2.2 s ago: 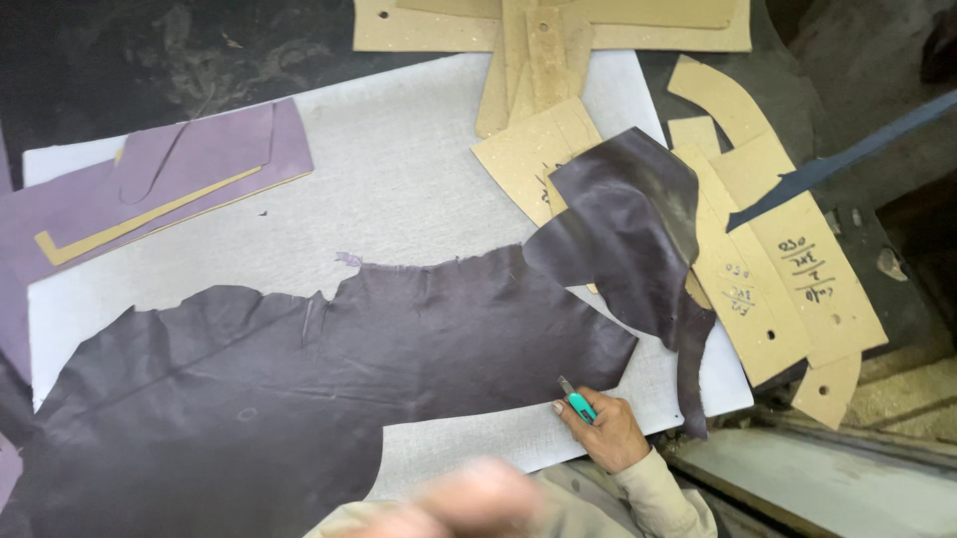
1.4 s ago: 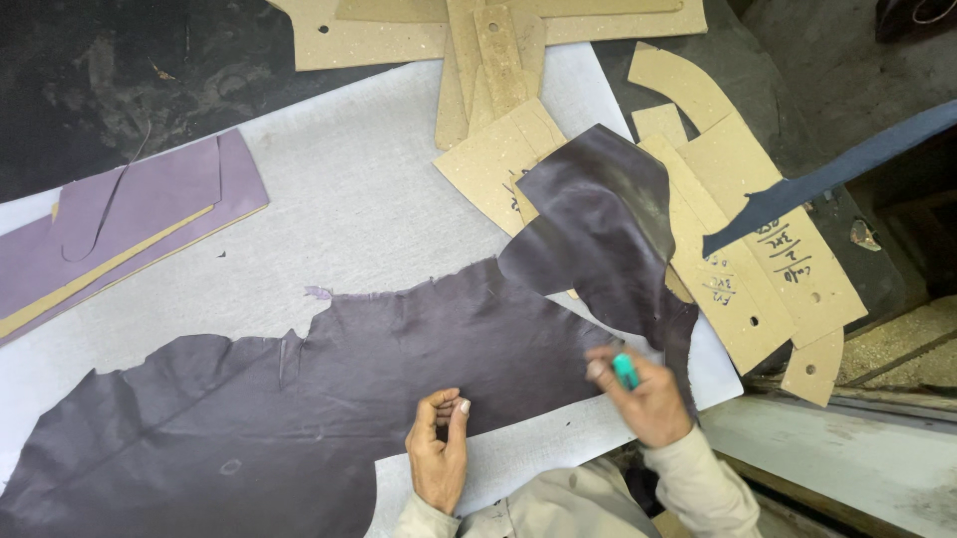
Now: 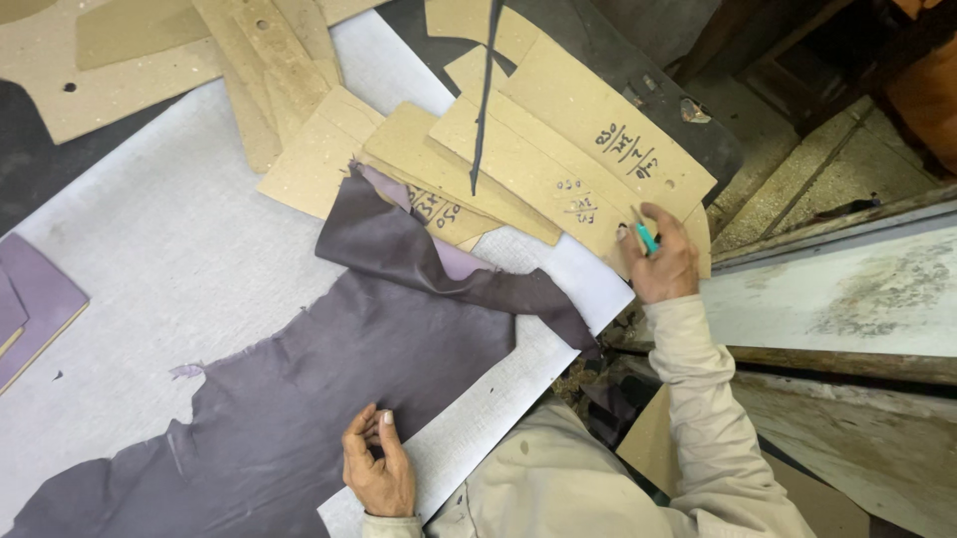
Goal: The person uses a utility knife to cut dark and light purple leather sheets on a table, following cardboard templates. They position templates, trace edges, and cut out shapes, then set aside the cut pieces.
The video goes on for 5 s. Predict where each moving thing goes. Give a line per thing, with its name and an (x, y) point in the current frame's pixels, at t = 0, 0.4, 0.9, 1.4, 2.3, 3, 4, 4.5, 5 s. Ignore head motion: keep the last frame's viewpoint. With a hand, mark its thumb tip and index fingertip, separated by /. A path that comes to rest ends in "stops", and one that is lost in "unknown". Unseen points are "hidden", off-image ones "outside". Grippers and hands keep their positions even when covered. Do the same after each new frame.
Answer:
teal utility knife: (644, 235) (648, 232) (632, 211) (678, 187) (540, 158) (471, 211) (531, 159) hidden hidden
large dark purple leather hide: (262, 441) (262, 441) (262, 441) (262, 441) (262, 441) (262, 441) (262, 441) (262, 441) (248, 487)
wide cardboard template with blue writing: (546, 179) (549, 186) (541, 179) (600, 160) (606, 176) stops
long tan cardboard template with hole: (456, 172) (456, 172) (456, 172) (456, 172) (496, 129) (502, 134) hidden hidden hidden
curved cardboard template with black writing: (441, 214) (441, 214) (441, 214) (441, 214) (441, 214) (424, 201) (471, 112) (430, 149) (395, 181)
left hand: (385, 416)/(372, 408) (386, 413)/(370, 406) (387, 410)/(371, 403) (391, 407)/(374, 399) (391, 405)/(374, 397) (393, 400)/(377, 393) (392, 393)/(381, 388) (311, 524)/(271, 527) outside
right hand: (619, 225)/(645, 197) (615, 236)/(645, 195) (592, 255)/(639, 179) (644, 193)/(670, 186) (504, 180)/(541, 137) (450, 236)/(471, 172) (495, 177)/(516, 144) unknown

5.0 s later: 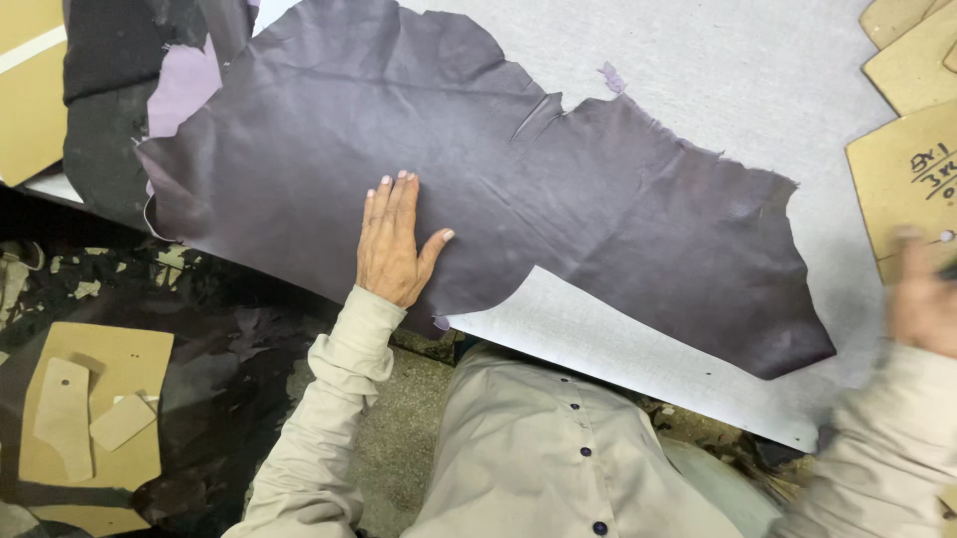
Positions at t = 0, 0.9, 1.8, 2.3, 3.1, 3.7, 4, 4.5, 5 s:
teal utility knife: hidden hidden (765, 332) (682, 357) (654, 362) (668, 297) (797, 251) (934, 252) outside
large dark purple leather hide: (478, 187) (657, 140) (649, 149) (640, 151) (647, 154) (662, 136) stops
left hand: (448, 230)/(408, 176) (527, 227)/(493, 143) (462, 222)/(405, 147) (488, 290)/(500, 263) (482, 298)/(507, 274) (515, 255)/(501, 184) (534, 254)/(509, 175) (633, 363)/(649, 286) (619, 296)/(611, 236)

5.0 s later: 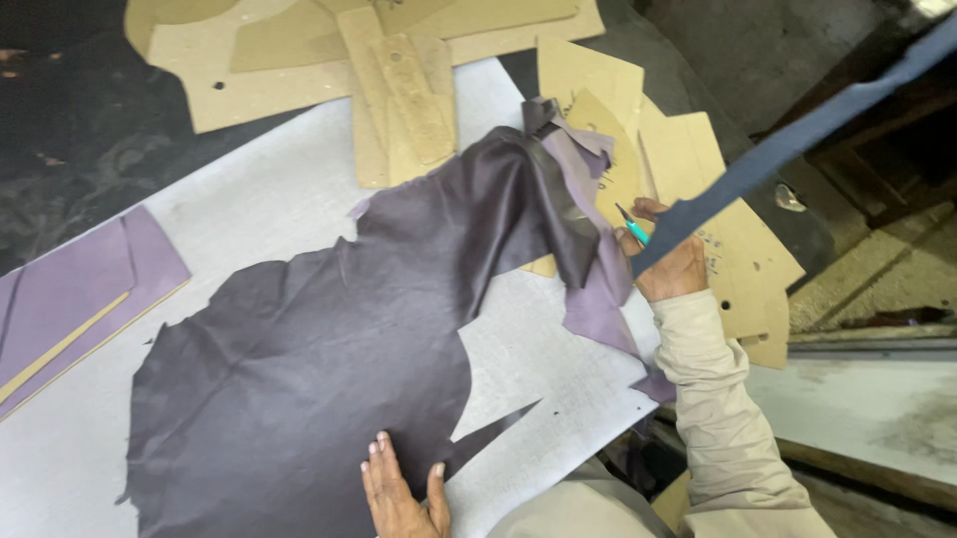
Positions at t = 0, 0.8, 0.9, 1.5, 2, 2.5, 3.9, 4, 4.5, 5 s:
teal utility knife: (636, 230) (745, 286) (749, 303) (797, 323) (640, 400) (568, 362) (489, 484) stops
wide cardboard template with blue writing: (700, 217) (691, 227) (691, 228) (718, 222) (611, 283) (420, 419) (324, 490) (324, 490) (333, 484) (367, 466)
left hand: (438, 461)/(382, 440) (421, 453)/(363, 435) (422, 456)/(364, 435) (454, 469)/(391, 434) (545, 462)/(509, 410) outside/(296, 523) outside outside outside outside
right hand: (623, 233)/(643, 202) (716, 289)/(769, 267) (719, 309)/(782, 287) (759, 319)/(766, 337) (590, 396)/(591, 362) (525, 379)/(532, 357) (495, 476)/(471, 449) (492, 479)/(469, 451) (489, 479)/(462, 452) (480, 472)/(458, 445)

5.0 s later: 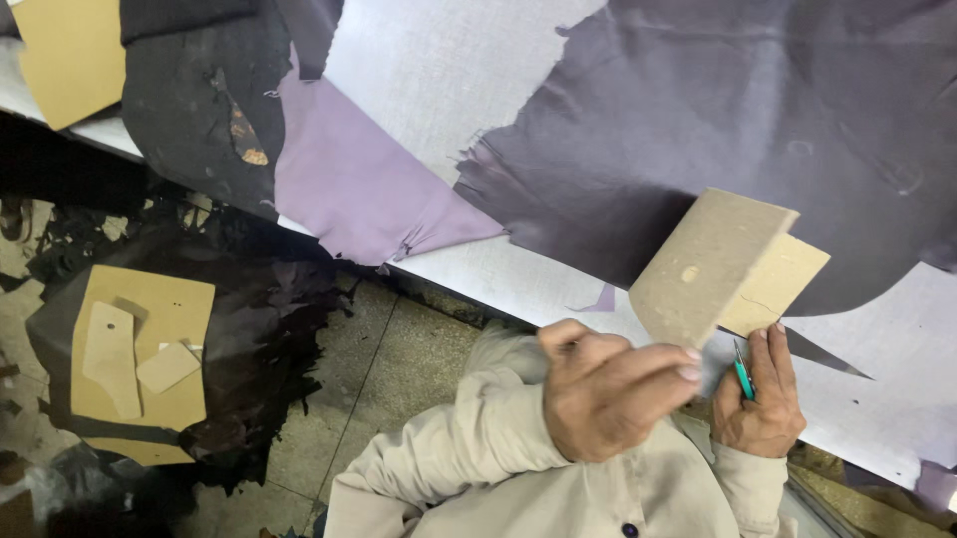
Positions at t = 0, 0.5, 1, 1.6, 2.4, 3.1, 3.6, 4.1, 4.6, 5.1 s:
teal utility knife: (743, 377) (741, 380) (732, 384) (723, 387) (718, 383) (721, 384) (713, 378) (738, 393) (644, 321) (568, 243)
wide cardboard template with blue writing: (725, 266) (663, 221) (646, 231) (653, 222) (655, 221) (640, 214) (647, 213) (652, 218) (668, 217) (668, 217)
left hand: (673, 381)/(679, 372) (501, 208)/(491, 171) (497, 213)/(491, 177) (500, 192)/(496, 154) (497, 177)/(496, 132) (487, 176)/(483, 128) (486, 174)/(488, 128) (485, 168)/(483, 124) (511, 143)/(530, 125) (607, 177)/(649, 187)
right hand: (741, 366)/(758, 332) (744, 368)/(759, 334) (747, 370)/(770, 336) (739, 373)/(757, 336) (734, 372)/(749, 333) (729, 379)/(745, 342) (730, 382)/(744, 337) (726, 381)/(764, 358) (634, 314)/(653, 299) (559, 261)/(575, 221)

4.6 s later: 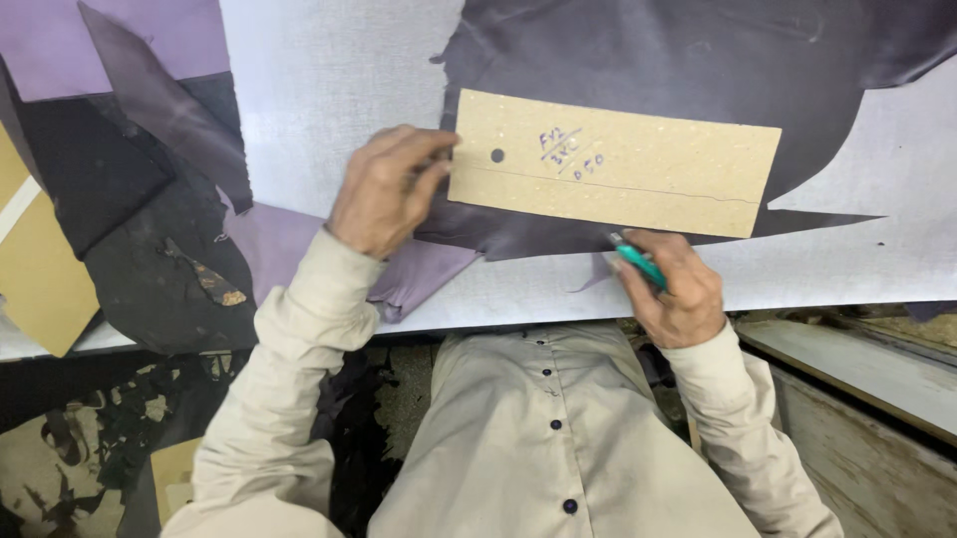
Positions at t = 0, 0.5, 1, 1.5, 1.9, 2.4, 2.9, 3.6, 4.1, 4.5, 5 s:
teal utility knife: (640, 263) (536, 229) (498, 218) (595, 241) (946, 289) (780, 153) (745, 260) (483, 93) (691, 143) (939, 158) (827, 142)
left hand: (440, 169)/(448, 145) (545, 152)/(586, 141) (520, 158)/(588, 138) (484, 174)/(564, 139) (460, 164)/(553, 138) (604, 199)/(679, 153) (601, 211)/(680, 156) (601, 314)/(591, 197) (590, 314)/(584, 198) (583, 314)/(580, 196) (545, 282)/(572, 184)
right hand: (627, 262)/(637, 239) (537, 248)/(532, 207) (509, 237)/(479, 205) (523, 239)/(509, 210) (839, 273)/(830, 252) (772, 166)/(792, 145) (750, 272)/(759, 249) (513, 107)/(491, 83) (601, 147)/(587, 112) (827, 156)/(810, 129) (830, 161)/(830, 149)

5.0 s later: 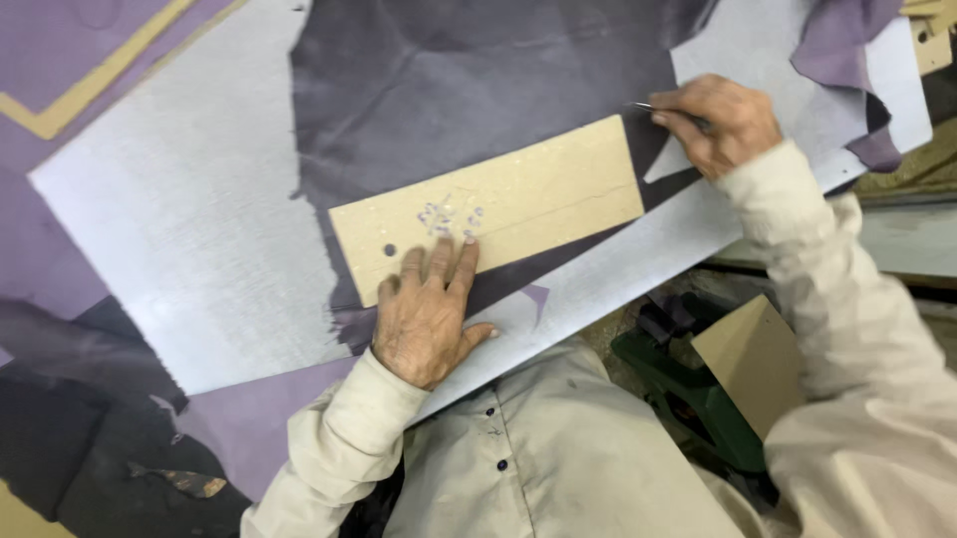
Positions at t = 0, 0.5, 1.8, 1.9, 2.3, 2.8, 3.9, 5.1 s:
teal utility knife: (658, 108) (362, 270) (410, 340) (461, 358) (554, 349) (707, 306) (754, 255) (750, 253)
wide cardboard template with blue writing: (490, 206) (490, 206) (490, 206) (492, 209) (506, 238) (674, 226) (707, 208) (708, 191)
rectangular dark leather piece: hidden hidden hidden hidden (460, 192) (460, 192) (460, 192) (511, 208)
left hand: (486, 331)/(466, 238) (432, 210)/(476, 172) (408, 244)/(439, 160) (414, 263)/(423, 179) (427, 270)/(425, 211) (546, 325)/(541, 271) (654, 143)/(624, 46) (469, 243)/(459, 237)
right hand: (668, 121)/(663, 112) (361, 278)/(360, 253) (414, 354)/(410, 328) (450, 349)/(458, 318) (525, 329)/(538, 295) (689, 268)/(698, 266) (737, 219)/(735, 216) (748, 207)/(743, 201)

